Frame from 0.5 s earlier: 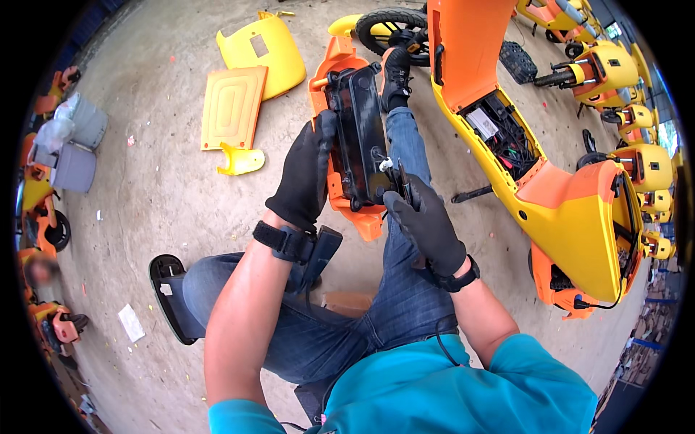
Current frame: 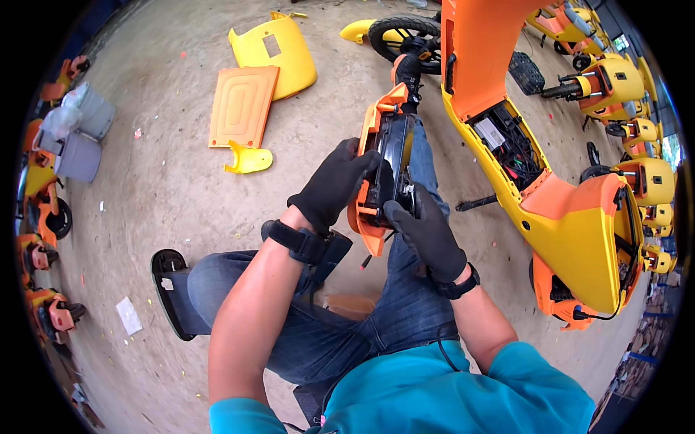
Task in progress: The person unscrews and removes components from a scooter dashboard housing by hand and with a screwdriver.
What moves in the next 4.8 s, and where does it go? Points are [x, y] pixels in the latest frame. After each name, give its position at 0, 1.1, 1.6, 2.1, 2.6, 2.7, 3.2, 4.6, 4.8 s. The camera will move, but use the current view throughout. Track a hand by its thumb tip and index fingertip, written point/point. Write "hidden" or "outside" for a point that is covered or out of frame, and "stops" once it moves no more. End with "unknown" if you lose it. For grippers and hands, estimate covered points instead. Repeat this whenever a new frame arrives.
orange and black dashboard housing: [384, 168] [379, 188] [366, 191] [349, 194] [348, 186] [348, 186] [348, 181] [354, 183] [354, 183]
screwdriver: [414, 200] hidden hidden hidden hidden hidden hidden hidden [389, 132]
left hand: [377, 151]/[379, 153] [383, 148]/[378, 148] [310, 98]/[326, 97] [283, 89]/[300, 85] [273, 87]/[291, 80] [273, 87]/[290, 80] [303, 92]/[314, 91] [328, 90]/[332, 91] [303, 83]/[311, 82]
right hand: [391, 206]/[389, 190] [405, 201]/[394, 200] [387, 190]/[379, 206] [362, 189]/[356, 209] [352, 193]/[354, 202] [352, 193]/[355, 202] [350, 188]/[354, 194] [376, 158]/[375, 167] [389, 139]/[387, 144]

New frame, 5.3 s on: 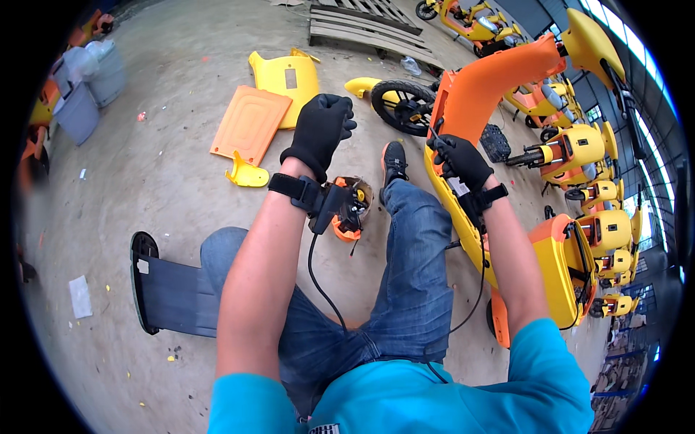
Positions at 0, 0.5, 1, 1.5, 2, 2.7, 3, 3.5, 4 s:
screwdriver: [435, 138] [462, 163] [440, 142] [382, 95] [337, 112] [284, 140] hidden hidden hidden
flat orange ribbed panel: [250, 125] [250, 125] [250, 125] [250, 125] [250, 125] [250, 125] [254, 111] [250, 103] [250, 103]
left hand: [349, 101]/[350, 106] [342, 109]/[348, 112] [367, 125]/[366, 127] [384, 136]/[376, 139] [337, 135]/[335, 133] [282, 150]/[277, 141] [278, 148]/[276, 136] [281, 148]/[279, 136] [279, 149]/[275, 140]
right hand: [438, 141]/[430, 146] [465, 186]/[459, 176] [439, 147]/[434, 151] [383, 103]/[388, 104] [328, 113]/[323, 117] [280, 138]/[276, 140] [258, 147]/[260, 153] [290, 142]/[287, 144] [300, 130]/[297, 131]

